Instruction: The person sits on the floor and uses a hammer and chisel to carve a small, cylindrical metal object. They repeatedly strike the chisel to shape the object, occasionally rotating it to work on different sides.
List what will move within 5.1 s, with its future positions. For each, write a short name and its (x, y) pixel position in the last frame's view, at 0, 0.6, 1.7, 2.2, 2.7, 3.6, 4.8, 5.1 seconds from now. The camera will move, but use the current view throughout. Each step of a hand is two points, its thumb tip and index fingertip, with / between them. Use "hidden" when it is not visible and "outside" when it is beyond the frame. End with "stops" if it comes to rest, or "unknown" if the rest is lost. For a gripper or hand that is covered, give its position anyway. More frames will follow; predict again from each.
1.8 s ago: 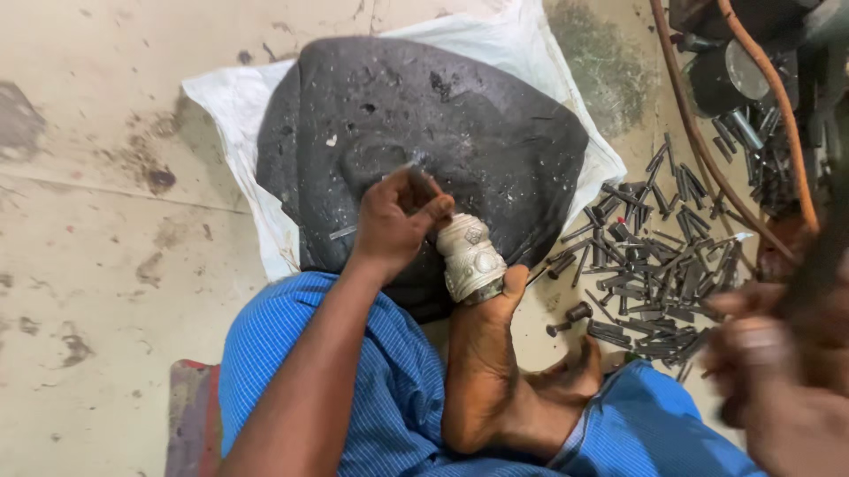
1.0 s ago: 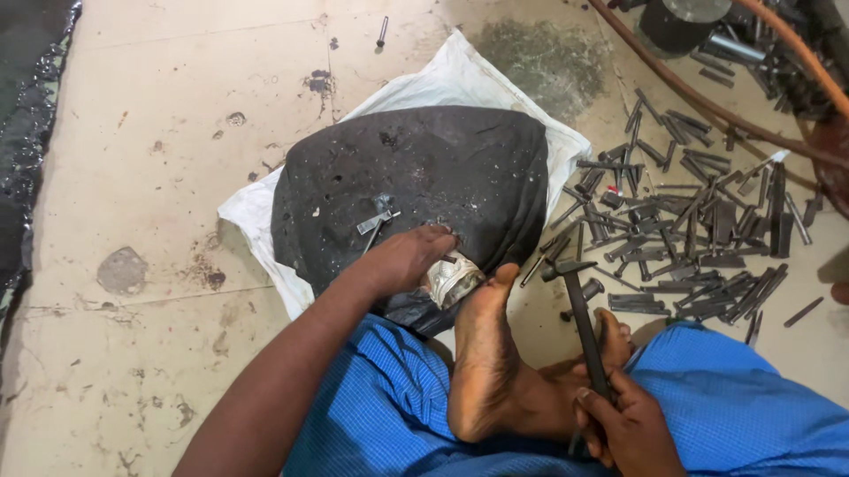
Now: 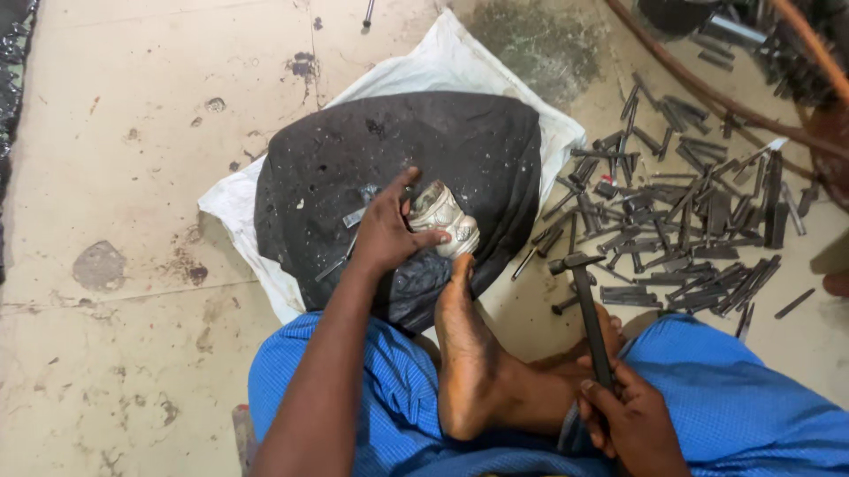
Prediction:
dark-handled hammer: (592, 326) (583, 332) (588, 308) (600, 263) (540, 226) (467, 147) (520, 154) (496, 230)
carved cylindrical silver object: (444, 220) (453, 222) (432, 247) stops
short steel chisel: hidden hidden (381, 242) (426, 227) (439, 235) (438, 233) (436, 234) (424, 229)
left hand: (445, 237)/(411, 179) (464, 199)/(415, 183) (409, 243)/(397, 242) (444, 239)/(438, 238) (448, 243)/(443, 242) (449, 244)/(438, 241) (445, 245)/(439, 240) (439, 241)/(434, 233)
right hand: (584, 383)/(580, 365) (576, 389)/(574, 369) (592, 377)/(585, 351) (633, 348)/(636, 304) (579, 295)/(571, 223) (510, 247)/(498, 167) (569, 253)/(560, 165) (550, 279)/(523, 214)

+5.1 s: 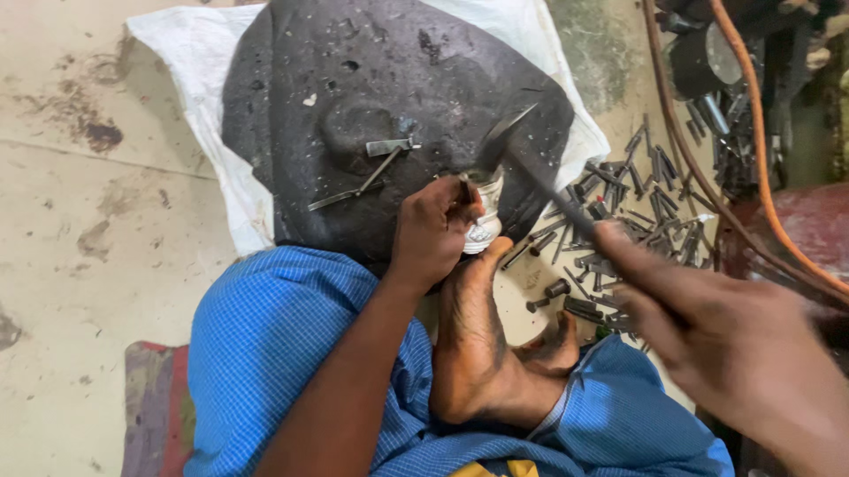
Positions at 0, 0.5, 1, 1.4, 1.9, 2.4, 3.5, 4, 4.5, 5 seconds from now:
dark-handled hammer: (584, 225) (648, 271) (630, 263) (609, 244) (738, 184) (677, 221) (762, 210) (735, 210) (822, 292) (705, 223)
short steel chisel: (466, 189) (487, 191) stops
left hand: (478, 208)/(478, 197) (485, 204)/(497, 183) (489, 209)/(489, 201) (491, 208)/(490, 202) (487, 211)/(488, 202) (487, 211)/(493, 191) (478, 214)/(487, 203) stops
right hand: (626, 292)/(629, 221) (652, 348)/(675, 294) (637, 343)/(659, 281) (627, 318)/(638, 248) (718, 295)/(747, 228) (680, 309)/(709, 248) (738, 304)/(776, 249) (711, 338)/(763, 272) (750, 314)/(717, 326) (698, 318)/(731, 254)

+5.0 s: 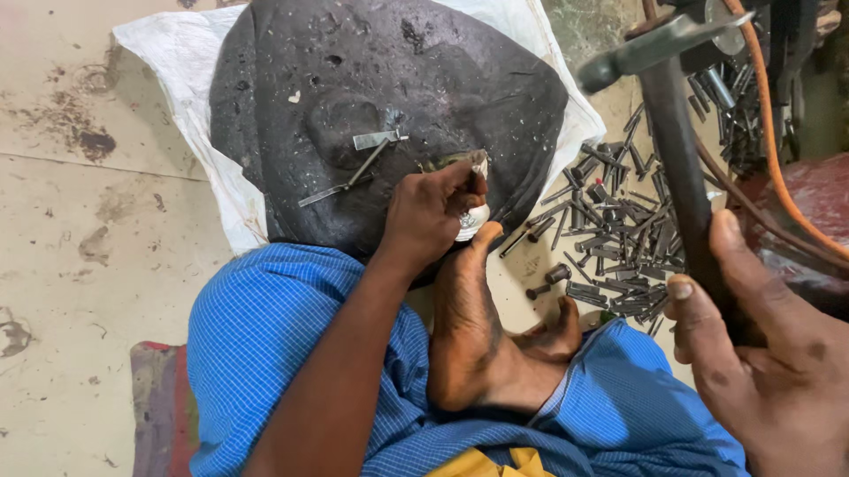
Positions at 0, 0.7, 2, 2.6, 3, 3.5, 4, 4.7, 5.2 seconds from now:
dark-handled hammer: (687, 192) (597, 221) (561, 308) (566, 303) (565, 300) (552, 298) (510, 292) (520, 322) (520, 322)
carved cylindrical silver object: (471, 205) (471, 205) (465, 185) (474, 198) (468, 187) (443, 197) (447, 203) stops
left hand: (476, 199)/(476, 188) (473, 192)/(476, 181) (453, 217)/(433, 159) (443, 237)/(444, 179) (447, 227)/(428, 181) (428, 241)/(404, 183) (254, 152)/(251, 134) (206, 143)/(162, 109) (224, 138)/(211, 125)
right hand: (683, 290)/(714, 223) (621, 280)/(630, 213) (540, 354)/(553, 319) (550, 350)/(561, 314) (554, 347)/(565, 314) (549, 347)/(552, 312) (511, 318)/(506, 292) (570, 351)/(570, 337) (613, 300)/(614, 287)

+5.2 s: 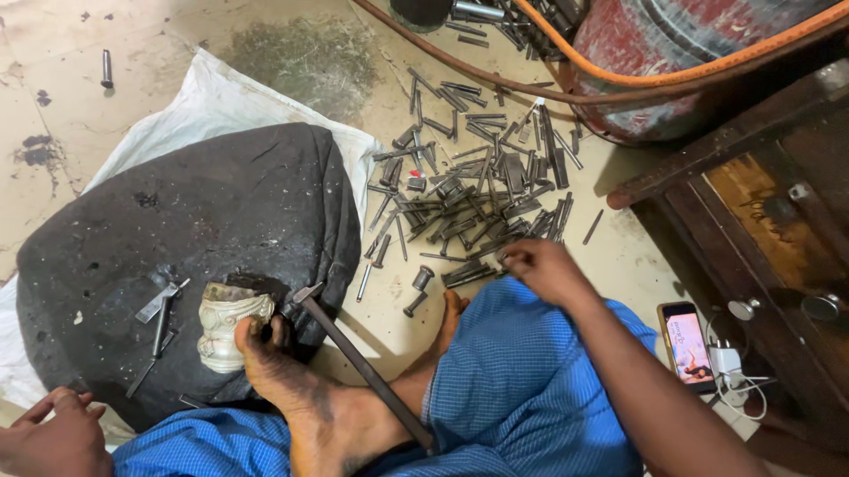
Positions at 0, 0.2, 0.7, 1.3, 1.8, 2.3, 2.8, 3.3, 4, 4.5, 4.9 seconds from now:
dark-handled hammer: (365, 371) (365, 371) (365, 371) (404, 325) (388, 226) (322, 278) (294, 310) (285, 305) (281, 286) (247, 307) (264, 317)
thin steel punch chisel: hidden hidden (443, 260) (126, 353) (219, 308) (227, 305) (232, 304) (225, 307) (228, 307) (217, 316) (224, 309)
left hand: (69, 380)/(56, 378) (69, 391)/outside (278, 397)/(256, 362) (150, 340)/(146, 332) (225, 317)/(218, 304) (229, 318)/(221, 299) (232, 316)/(224, 298) (226, 321)/(215, 300) (228, 324)/(216, 299) (218, 328)/(204, 304) (226, 323)/(214, 302)
right hand: (505, 261)/(503, 246) (467, 252)/(474, 240) (461, 285)/(468, 273) (418, 336)/(415, 307) (440, 276)/(440, 235) (383, 325)/(374, 269) (360, 349)/(340, 298) (350, 347)/(331, 299) (355, 335)/(335, 289) (320, 352)/(293, 313) (334, 345)/(302, 307)

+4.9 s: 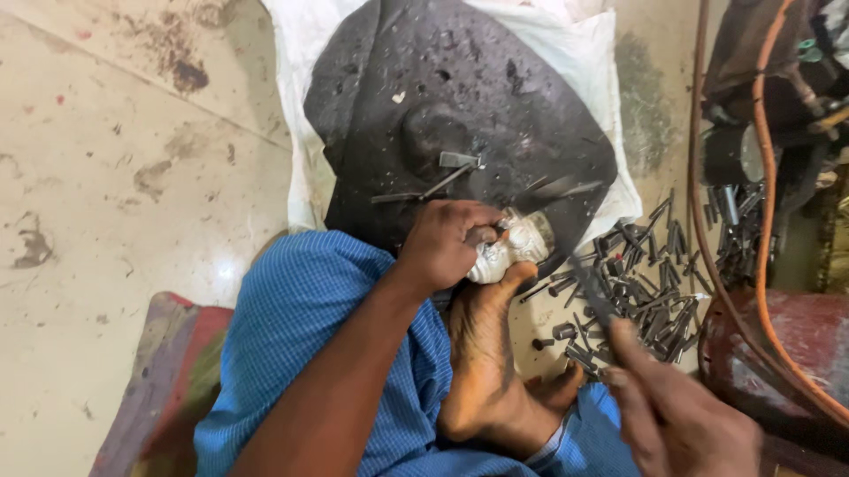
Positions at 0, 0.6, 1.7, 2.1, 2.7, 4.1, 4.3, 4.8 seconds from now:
dark-handled hammer: (597, 298) (598, 300) (684, 294) (721, 368) (595, 345) (557, 323) (607, 335) (560, 321)
thin steel punch chisel: (501, 225) (500, 227) (458, 174) (499, 222) (499, 238) stops
left hand: (488, 234)/(501, 213) (487, 234)/(500, 214) (466, 187)/(472, 175) (493, 232)/(498, 219) (491, 248)/(503, 229) (504, 259)/(506, 234) (503, 254)/(508, 234) (502, 261)/(504, 239)
right hand: (625, 371)/(633, 325) (623, 367)/(632, 322) (686, 392)/(711, 353) (654, 404)/(672, 382) (595, 410)/(615, 368) (574, 392)/(586, 350) (603, 400)/(625, 364) (570, 401)/(582, 358)

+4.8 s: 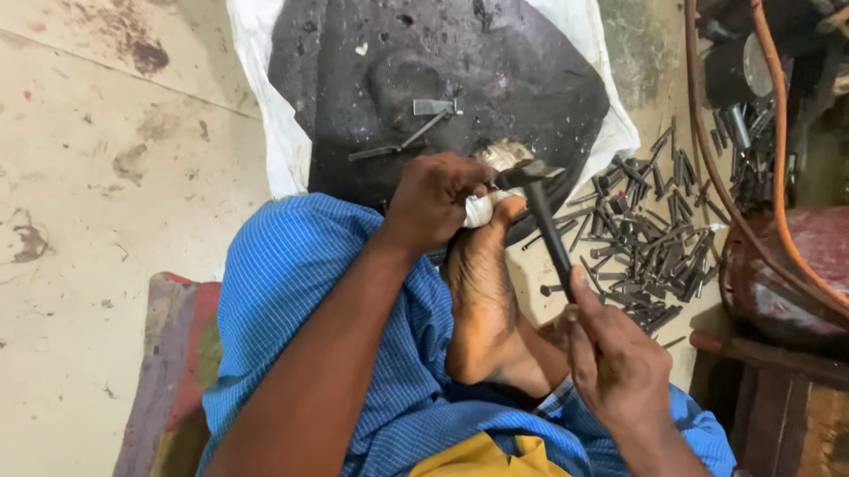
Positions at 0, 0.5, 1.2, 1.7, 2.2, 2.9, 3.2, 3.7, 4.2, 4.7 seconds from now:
dark-handled hammer: (557, 252) (584, 264) (624, 255) (592, 256) (584, 260) (541, 254) (554, 259) (648, 269) (630, 257) (598, 244)
thin steel punch chisel: (487, 186) (492, 185) (484, 161) (494, 183) (492, 186) (487, 189) (487, 186) (405, 113) (445, 136) (507, 127)
left hand: (494, 203)/(493, 180) (483, 195)/(494, 175) (489, 182)/(487, 161) (493, 202)/(494, 174) (490, 203)/(495, 178) (470, 198)/(490, 179) (481, 199)/(490, 183) (427, 131)/(428, 120) (452, 152)/(458, 133) (469, 164)/(477, 155)
right hand: (577, 331)/(583, 284) (593, 322)/(603, 281) (616, 320)/(635, 280) (600, 321)/(616, 281) (588, 322)/(602, 281) (571, 333)/(577, 283) (574, 331)/(580, 285) (636, 335)/(659, 296) (624, 320)/(652, 279) (597, 313)/(618, 264)

